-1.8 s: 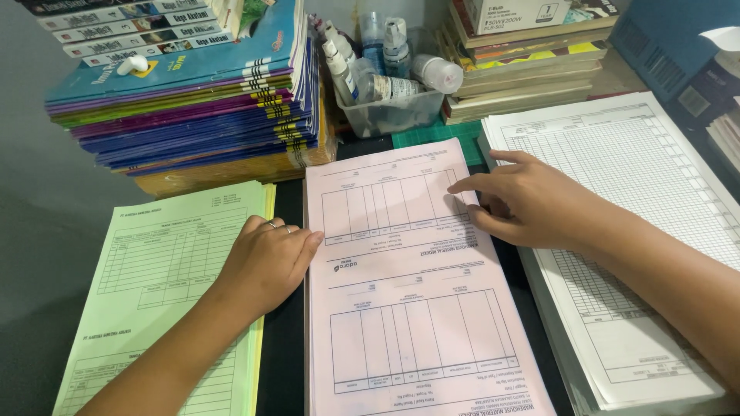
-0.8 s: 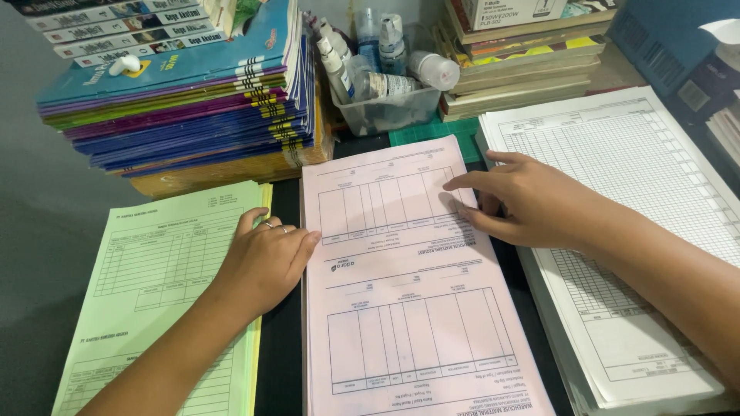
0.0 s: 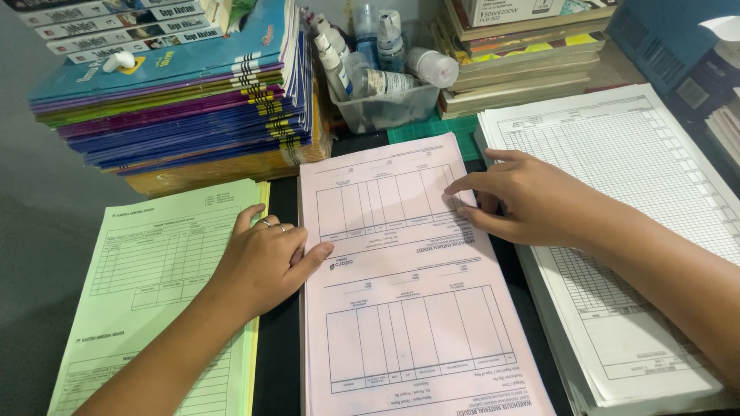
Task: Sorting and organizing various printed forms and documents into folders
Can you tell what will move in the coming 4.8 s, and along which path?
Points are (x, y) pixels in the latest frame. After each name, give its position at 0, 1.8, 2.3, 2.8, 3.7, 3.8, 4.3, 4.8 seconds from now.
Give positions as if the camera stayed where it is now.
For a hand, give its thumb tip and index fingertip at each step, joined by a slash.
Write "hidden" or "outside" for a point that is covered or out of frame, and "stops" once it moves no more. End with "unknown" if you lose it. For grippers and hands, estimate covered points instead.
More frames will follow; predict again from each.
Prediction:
white form with tables: hidden outside outside outside (677, 226) (672, 226) (640, 234) (636, 236)
left hand: (326, 247)/(292, 268) (445, 297)/(417, 262) (466, 288)/(431, 256) outside (480, 140)/(517, 78) (476, 149)/(514, 85) (483, 180)/(548, 84) (473, 148)/(549, 82)
right hand: (460, 216)/(451, 197) outside outside outside (697, 371)/(681, 337) (688, 372)/(676, 337) outside (680, 405)/outside

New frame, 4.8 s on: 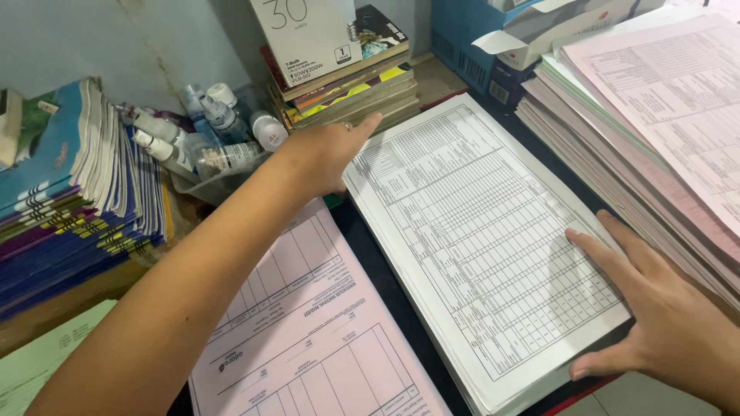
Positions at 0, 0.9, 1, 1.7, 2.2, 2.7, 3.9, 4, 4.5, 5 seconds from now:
pink form with lined table: (682, 110) (682, 110) (682, 110) outside (445, 285) (304, 327) (268, 348) (260, 346) (256, 351) (264, 326)
left hand: (335, 188)/(378, 113) (324, 176)/(384, 113) (346, 175)/(411, 124) (565, 269)/(546, 222) (362, 327)/(334, 235) (213, 344)/(237, 319) (159, 353)/(156, 364) (162, 349)/(157, 359) (159, 355)/(158, 360) (157, 360)/(106, 302)

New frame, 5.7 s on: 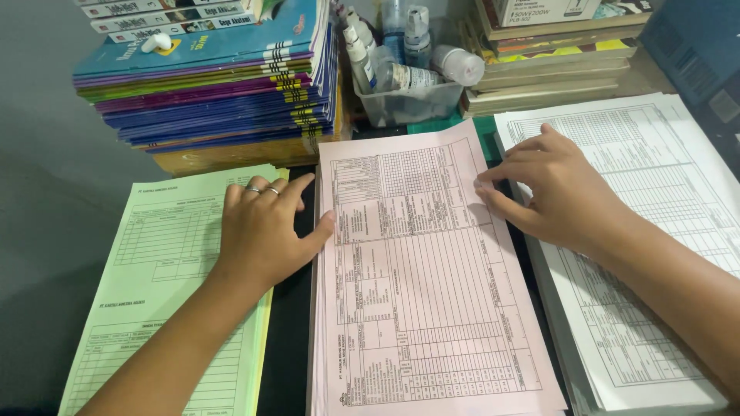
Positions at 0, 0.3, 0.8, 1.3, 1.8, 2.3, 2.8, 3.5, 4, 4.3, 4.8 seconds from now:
left hand: (333, 218)/(312, 175) (354, 215)/(332, 160) (358, 211)/(343, 163) (365, 296)/(352, 203) (334, 403)/(362, 303) (453, 380)/(457, 371) (442, 361)/(451, 346) (436, 353)/(464, 321) (439, 373)/(461, 344) (435, 356)/(454, 351) (441, 358)/(460, 347)
right hand: (482, 195)/(480, 182) (489, 199)/(500, 188) (491, 198)/(494, 176) (524, 268)/(503, 211) outside/(519, 311) (500, 365)/(497, 368) (495, 335)/(529, 350) (501, 348)/(467, 338) (496, 330)/(482, 344) (498, 332)/(494, 348) (506, 351)/(485, 359)

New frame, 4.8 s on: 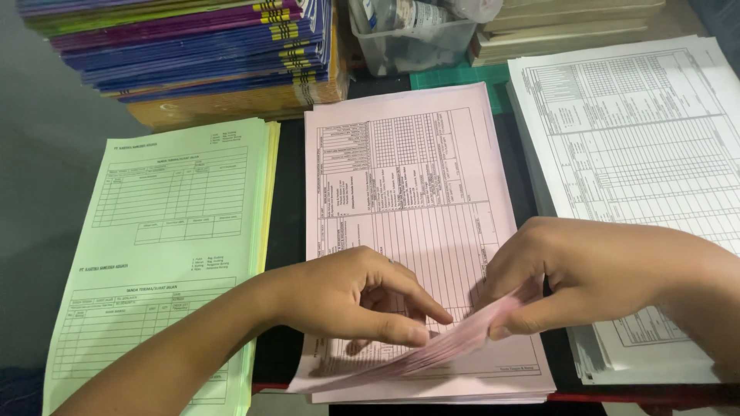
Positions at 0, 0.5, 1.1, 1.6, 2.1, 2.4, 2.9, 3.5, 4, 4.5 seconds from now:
left hand: (420, 339)/(443, 325) (413, 263)/(419, 228) (463, 122)/(432, 98) (456, 106)/(425, 108) (519, 133)/(586, 42) (518, 145)/(607, 29) (530, 106)/(620, 36) (564, 198)/(659, 168) (667, 191)/(732, 183) outside
right hand: (490, 335)/(469, 339) (493, 357)/(461, 332) (531, 252)/(526, 188) (532, 232)/(540, 161) (702, 383)/outside (721, 379)/outside outside outside outside outside

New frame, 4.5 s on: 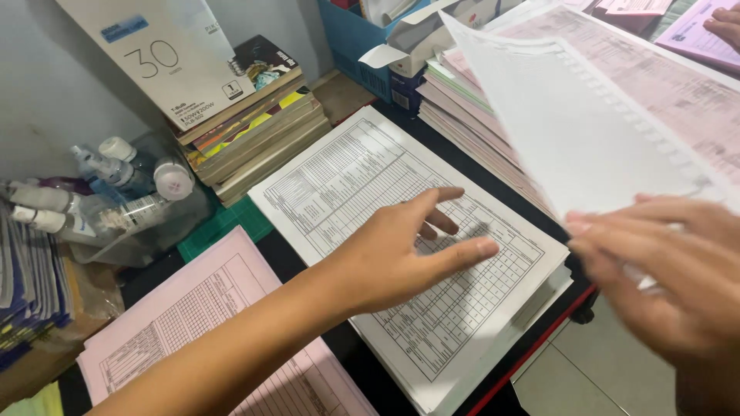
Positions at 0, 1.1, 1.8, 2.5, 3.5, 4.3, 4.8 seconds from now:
white form with fine grid: (601, 144) (355, 233) (381, 211) (384, 231) (396, 241) stops
left hand: (487, 248)/(461, 192) (247, 230)/(220, 180) (229, 194)/(255, 158) (232, 191)/(237, 203) (230, 197)/(247, 194) (256, 233)/(270, 183) (258, 215)/(249, 161)
right hand: (576, 246)/(577, 234) (478, 313)/(433, 294) (456, 325)/(427, 279) (465, 276)/(462, 208) (488, 308)/(476, 216) (498, 344)/(468, 227) (497, 337)/(472, 232)

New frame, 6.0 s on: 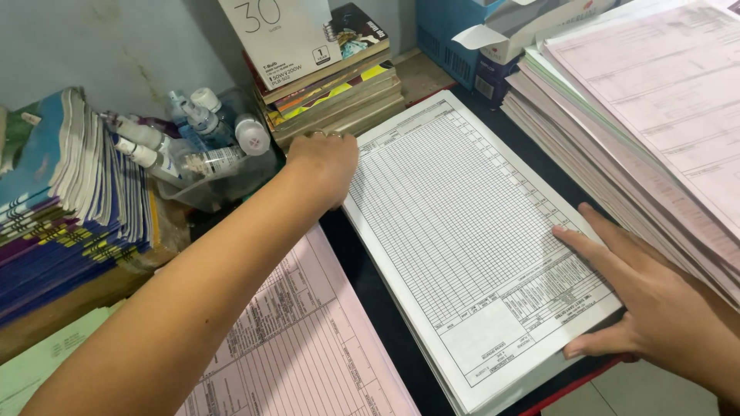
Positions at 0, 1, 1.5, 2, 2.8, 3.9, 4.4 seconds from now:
white form with fine grid: (468, 237) (464, 220) stops
pink form with ink smudges: (665, 104) hidden hidden (649, 126) (232, 313) (269, 339) (279, 344)
left hand: (328, 197)/(341, 153) (356, 227)/(404, 164) (350, 214)/(401, 147) (421, 148)/(413, 159) (158, 346)/(190, 307) (128, 334)/(121, 277) (131, 329)/(118, 270)

